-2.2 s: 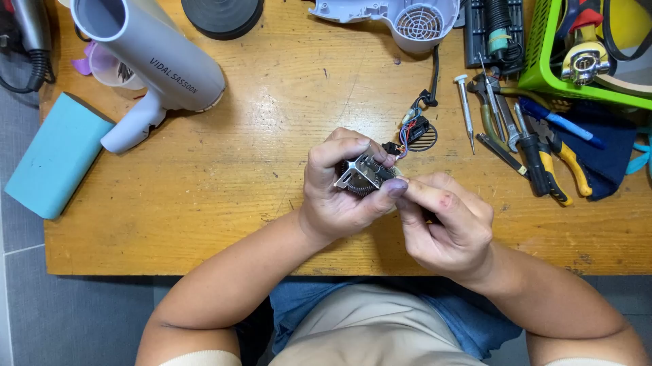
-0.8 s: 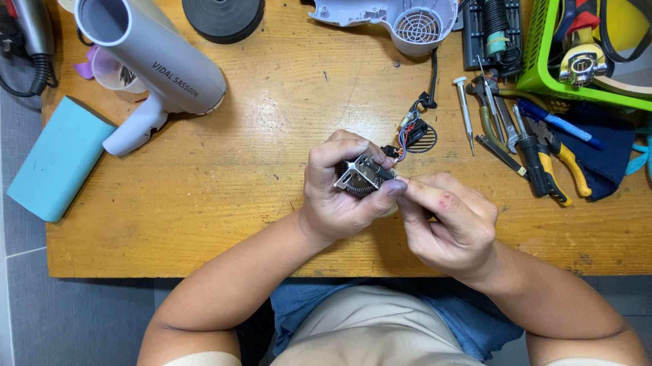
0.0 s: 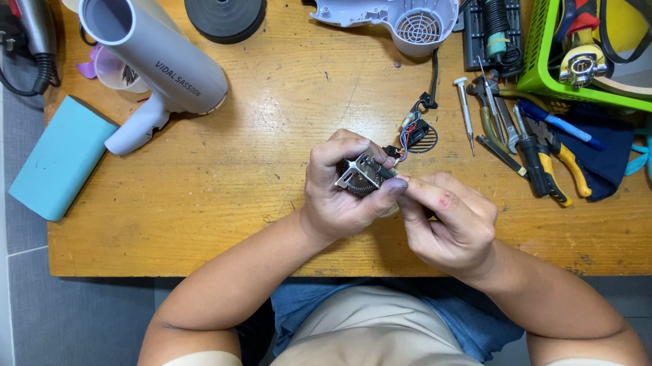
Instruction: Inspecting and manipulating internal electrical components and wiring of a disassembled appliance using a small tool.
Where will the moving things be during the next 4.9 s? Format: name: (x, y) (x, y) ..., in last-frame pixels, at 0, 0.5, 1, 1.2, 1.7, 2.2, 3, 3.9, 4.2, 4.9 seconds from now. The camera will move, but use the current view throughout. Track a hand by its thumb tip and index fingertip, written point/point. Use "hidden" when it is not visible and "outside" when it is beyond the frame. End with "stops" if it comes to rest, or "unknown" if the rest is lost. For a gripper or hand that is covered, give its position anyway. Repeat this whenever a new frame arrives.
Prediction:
hair dryer heating element with attached wiring: (362, 174) (362, 175) (358, 170) (356, 167) (360, 170) (362, 152) (363, 153) (370, 165) stops
small black screwdriver: (416, 199) (416, 198) (411, 189) (412, 189) (417, 190) (420, 188) (405, 181) (397, 176) stops
left hand: (401, 183)/(364, 146) (401, 183)/(366, 146) (396, 180)/(362, 141) (395, 178)/(357, 137) (399, 191)/(364, 129) (377, 173)/(365, 97) (367, 171)/(361, 115) (367, 168)/(382, 135) stops
right hand: (398, 187)/(392, 182) (401, 187)/(394, 182) (402, 185)/(391, 179) (402, 185)/(391, 177) (405, 189)/(401, 172) (409, 190)/(413, 172) (404, 187)/(404, 173) (398, 183)/(399, 174) (396, 182)/(399, 173) (392, 182)/(390, 175)

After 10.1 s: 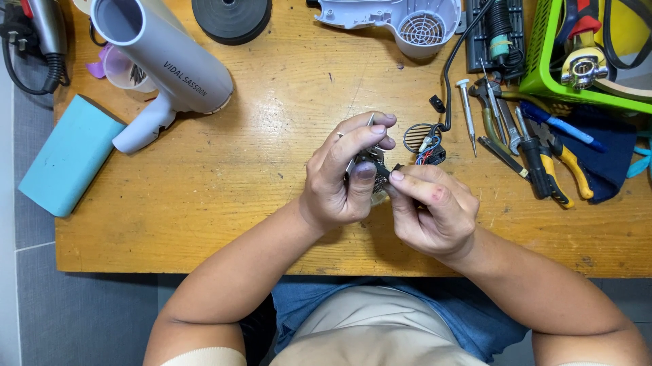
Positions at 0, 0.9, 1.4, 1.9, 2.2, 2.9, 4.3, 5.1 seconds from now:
hair dryer heating element with attached wiring: (370, 167) (364, 157) (352, 154) (355, 158) (357, 163) (366, 161) (376, 161) (376, 160)
small black screwdriver: (390, 178) (438, 168) (413, 175) (403, 183) (405, 182) (406, 174) (398, 174) (397, 172)
left hand: (369, 168)/(384, 131) (383, 158)/(342, 92) (381, 158)/(341, 124) (390, 164)/(348, 135) (381, 172)/(356, 137) (387, 168)/(360, 125) (369, 169)/(380, 130) (367, 166)/(378, 126)
right hand: (391, 179)/(389, 176) (428, 171)/(435, 161) (416, 183)/(416, 175) (408, 191)/(405, 181) (415, 190)/(408, 182) (421, 184)/(408, 174) (403, 180)/(398, 177) (400, 177)/(396, 174)

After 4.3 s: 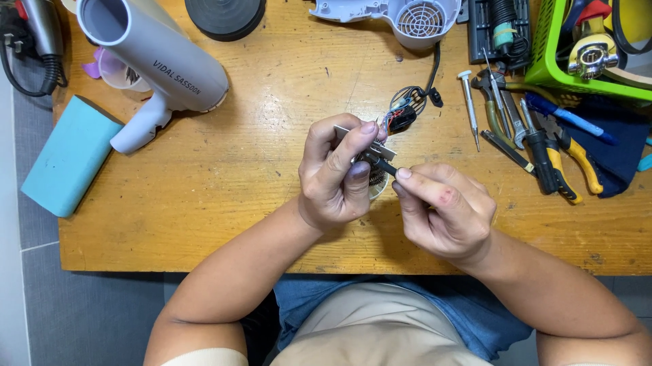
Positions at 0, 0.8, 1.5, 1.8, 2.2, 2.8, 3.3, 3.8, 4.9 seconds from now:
left hand: (363, 168)/(373, 126) (361, 165)/(371, 123) (360, 163)/(370, 120) (358, 160)/(369, 117) (358, 156)/(369, 114) (357, 155)/(367, 113) (357, 155)/(365, 111) (355, 157)/(365, 112) (350, 162)/(348, 114)
right hand: (400, 177)/(393, 174) (396, 175)/(392, 171) (394, 173)/(391, 168) (394, 170)/(390, 167) stops

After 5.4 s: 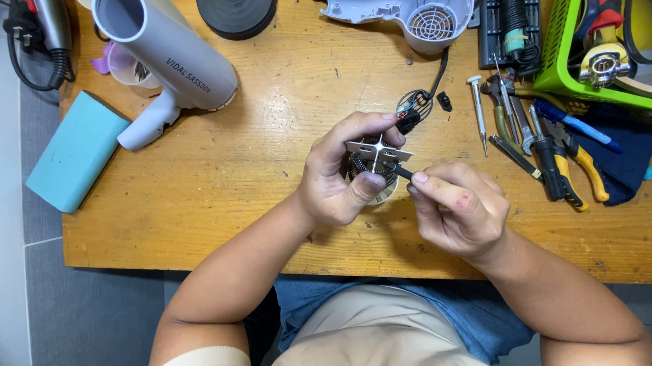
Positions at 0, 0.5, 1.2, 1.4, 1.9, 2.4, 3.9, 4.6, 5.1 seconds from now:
hair dryer heating element with attached wiring: (374, 166) (369, 172) (371, 167) (358, 159) (380, 151) (397, 153) (415, 165) (412, 165) (410, 163)
small black screwdriver: (410, 176) (399, 188) outside (506, 128) (483, 146) (461, 159) (487, 175) (497, 173) (481, 181)
left hand: (382, 182)/(389, 116) (363, 178)/(383, 138) (363, 172)/(378, 130) (356, 172)/(364, 113) (399, 163)/(375, 106) (422, 165)/(401, 115) (421, 180)/(417, 138) (420, 183)/(412, 141) (422, 183)/(406, 139)
right hand: (417, 179)/(410, 172) (405, 192)/(400, 189) (651, 146)/(617, 153) (495, 137)/(514, 128) (467, 150)/(474, 133) (427, 165)/(429, 130) (447, 160)/(458, 156) (446, 160)/(453, 160) (438, 161)/(450, 151)

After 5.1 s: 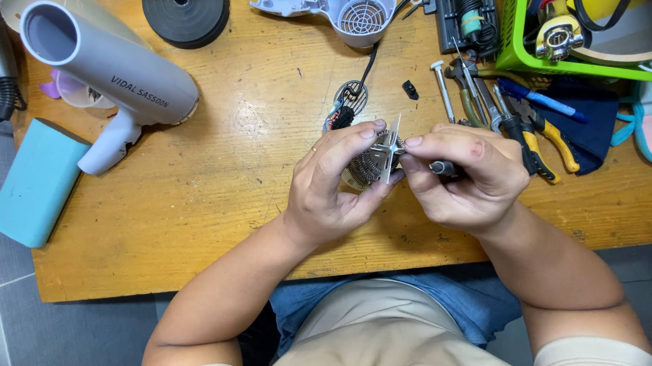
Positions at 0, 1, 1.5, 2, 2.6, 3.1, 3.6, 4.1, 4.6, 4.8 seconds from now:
hair dryer heating element with attached wiring: (376, 159) (374, 149) (344, 142) (344, 143) (340, 146) (337, 148) (336, 149) stops
small black screwdriver: (447, 169) (452, 152) (376, 152) (368, 143) (357, 153) (356, 154) (353, 155) stops
left hand: (391, 176)/(369, 135) (377, 168)/(360, 118) (334, 147)/(322, 110) (335, 149)/(329, 113) (325, 141)/(325, 139) (324, 145)/(326, 143) (322, 146)/(324, 144) (322, 149)/(323, 145) (321, 152)/(321, 150) (321, 153)/(321, 153)
right hand: (404, 153)/(414, 143) (406, 158)/(441, 116) (399, 174)/(388, 154) (387, 164)/(378, 146) (370, 170)/(366, 156) (367, 170)/(366, 157) (365, 169)/(364, 158) (363, 171)/(362, 160) stops

